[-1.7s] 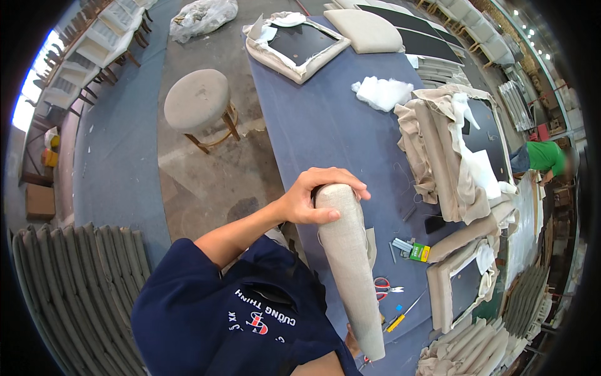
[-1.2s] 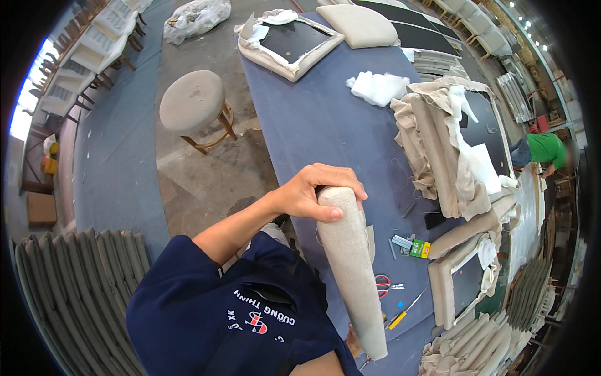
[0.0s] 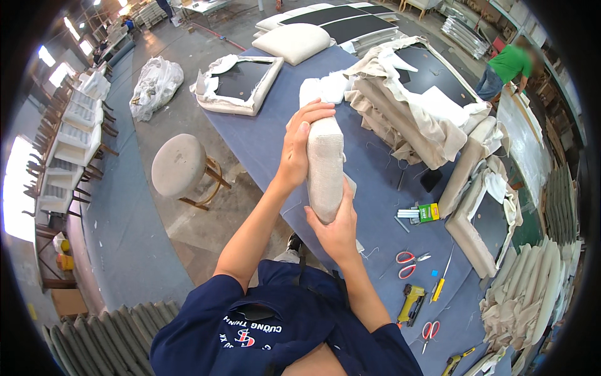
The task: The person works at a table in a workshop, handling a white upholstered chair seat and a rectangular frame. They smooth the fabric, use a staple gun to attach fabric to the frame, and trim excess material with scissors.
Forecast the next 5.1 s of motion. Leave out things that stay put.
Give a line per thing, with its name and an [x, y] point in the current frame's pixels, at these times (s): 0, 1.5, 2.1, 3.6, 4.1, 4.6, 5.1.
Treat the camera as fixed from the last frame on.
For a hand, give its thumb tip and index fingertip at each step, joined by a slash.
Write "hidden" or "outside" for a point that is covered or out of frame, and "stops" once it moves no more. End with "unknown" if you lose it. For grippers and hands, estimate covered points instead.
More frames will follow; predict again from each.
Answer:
beige upholstered chair seat: [325, 171] [262, 162] [244, 185] [296, 161] [313, 160] [372, 191] [372, 245]
left hand: [304, 123]/[334, 112] [182, 127]/[200, 120] [185, 149]/[198, 143] [276, 101]/[309, 107] [299, 103]/[328, 105] [354, 200]/[381, 168] [323, 229]/[360, 206]
right hand: [308, 209]/[341, 174] [291, 177]/[312, 142] [263, 203]/[278, 166] [291, 193]/[326, 159] [316, 193]/[347, 157] [391, 240]/[424, 214] [376, 289]/[416, 266]

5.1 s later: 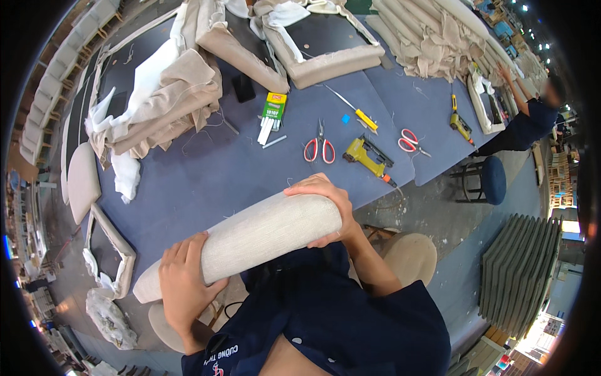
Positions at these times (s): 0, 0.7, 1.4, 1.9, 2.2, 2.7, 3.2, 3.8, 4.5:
beige upholstered chair seat: [249, 240] [252, 234] [278, 213] [290, 205] [279, 230] [250, 234] [240, 222] [210, 197] [205, 201]
left hand: [222, 278]/[205, 239] [289, 220]/[270, 201] [320, 196]/[300, 181] [130, 324]/[140, 312] [199, 268]/[208, 255] [178, 265]/[177, 251] [178, 262]/[192, 257] [194, 235]/[184, 225] [204, 233]/[195, 222]
right hand: [303, 249]/[295, 191] [385, 173]/[352, 145] [400, 154]/[371, 134] [392, 151]/[372, 129] [386, 160]/[362, 141] [328, 167]/[310, 159] [285, 180]/[280, 169] [269, 198]/[269, 194] [315, 209]/[314, 209]

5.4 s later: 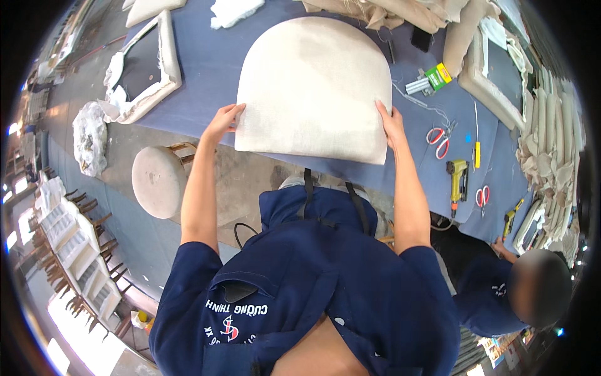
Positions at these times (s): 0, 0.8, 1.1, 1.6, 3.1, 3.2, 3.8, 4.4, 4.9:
beige upholstered chair seat: [315, 91] [254, 101] [294, 86] [362, 94] [333, 106] [333, 106] [299, 97] [343, 96] [362, 103]
left hand: [242, 102]/[245, 107] [201, 80]/[197, 46] [248, 72]/[264, 9] [240, 96]/[259, 85] [238, 75]/[254, 80] [237, 75]/[252, 79] [282, 5]/[261, 5] [333, 41]/outside [394, 7]/outside
right hand: [376, 101]/[381, 105] [288, 222]/[276, 216] [363, 44]/[369, 8] [452, 110]/[450, 92] [404, 99]/[399, 97] [405, 101]/[401, 98] [293, 217]/[291, 196] [448, 176]/[457, 169] [449, 166]/[459, 162]

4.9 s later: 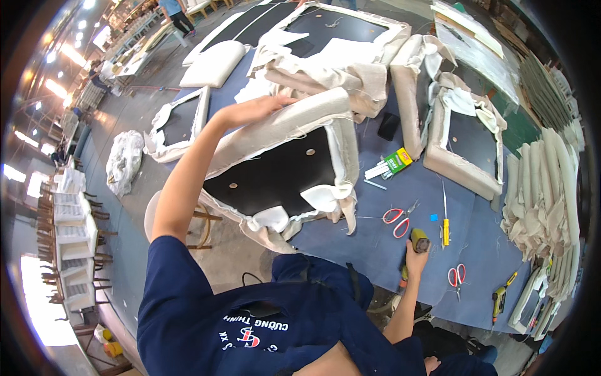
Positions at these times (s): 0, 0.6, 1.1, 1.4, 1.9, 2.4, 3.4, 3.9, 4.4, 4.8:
beige upholstered chair seat: [280, 169] [271, 167] [266, 161] stops
yellow pneumatic staple gun: [418, 246] [279, 174] [282, 160] [299, 154] [282, 147] [271, 155] [266, 151] [278, 140] [263, 136] [254, 148]
left hand: [291, 102]/[297, 98] [290, 105]/[290, 115] [288, 121]/[302, 97] [288, 126]/[305, 101] [284, 132]/[306, 103] [271, 120]/[286, 93] [274, 104]/[285, 93] [279, 123]/[292, 97] [276, 130]/[292, 98] [262, 123]/[276, 100]
right hand: [407, 242]/[419, 239] [296, 183]/[303, 150] [294, 173]/[303, 145] [302, 168]/[315, 144] [291, 164]/[303, 134] [285, 173]/[293, 140] [279, 170]/[284, 140] [290, 157]/[300, 133] [281, 156]/[290, 125] [275, 169]/[280, 137]

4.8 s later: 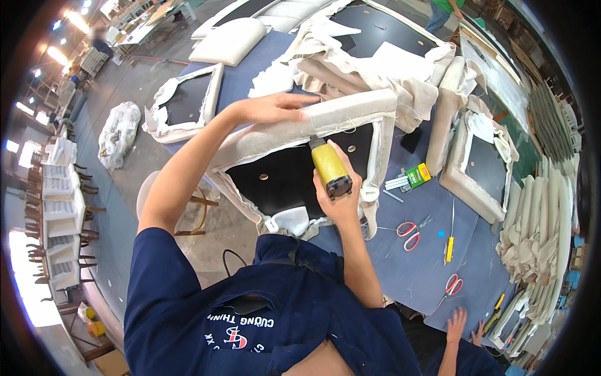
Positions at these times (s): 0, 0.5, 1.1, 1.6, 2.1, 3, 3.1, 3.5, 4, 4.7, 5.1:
yellow pneumatic staple gun: [330, 167] [323, 173] [335, 154] [321, 159] [316, 170] [341, 151] [339, 149] [337, 154] [310, 174] [322, 154] [310, 160]
left hand: [311, 122]/[326, 98] [318, 122]/[328, 95] [312, 130]/[330, 97] [297, 135]/[320, 95] [307, 119]/[317, 97] [311, 132]/[328, 101] [311, 131]/[329, 100] [305, 137]/[327, 103] [297, 110]/[301, 107] [295, 133]/[310, 101] [284, 139]/[308, 101]
right hand: [317, 176]/[330, 143] [315, 181]/[325, 151] [319, 160]/[332, 136] [308, 167]/[317, 138] [307, 180]/[315, 150] [322, 158]/[331, 134] [321, 156]/[332, 132] [320, 163]/[328, 140] [300, 182]/[307, 153] [306, 162]/[316, 137] [295, 170]/[305, 141]

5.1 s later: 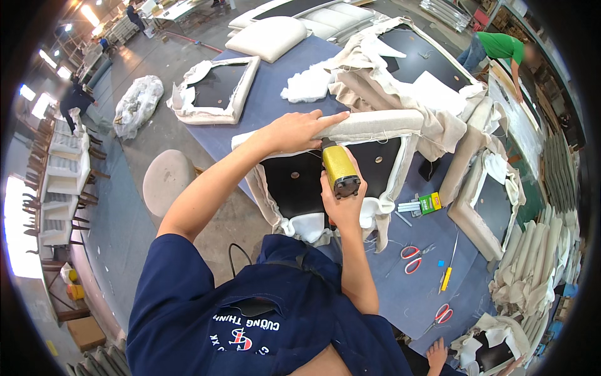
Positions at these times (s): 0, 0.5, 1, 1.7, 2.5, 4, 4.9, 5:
beige upholstered chair seat: [329, 174] [329, 174] [332, 174] [328, 176] [329, 176] [341, 168] [336, 184] [330, 186]
yellow pneumatic staple gun: [340, 169] [332, 171] [335, 185] [329, 173] [328, 189] [347, 217] [416, 293] [414, 287]
left hand: [317, 144]/[349, 112] [313, 153]/[347, 112] [320, 135]/[326, 111] [302, 150]/[334, 115] [303, 129]/[306, 123] [303, 148]/[305, 125] [289, 162]/[292, 115] [273, 176]/[268, 130]
right hand: [324, 176]/[338, 151] [318, 179]/[331, 151] [323, 190]/[336, 164] [313, 180]/[325, 156] [313, 193]/[325, 171] [336, 226]/[350, 199] [414, 284]/[425, 281] [409, 261]/[417, 260]

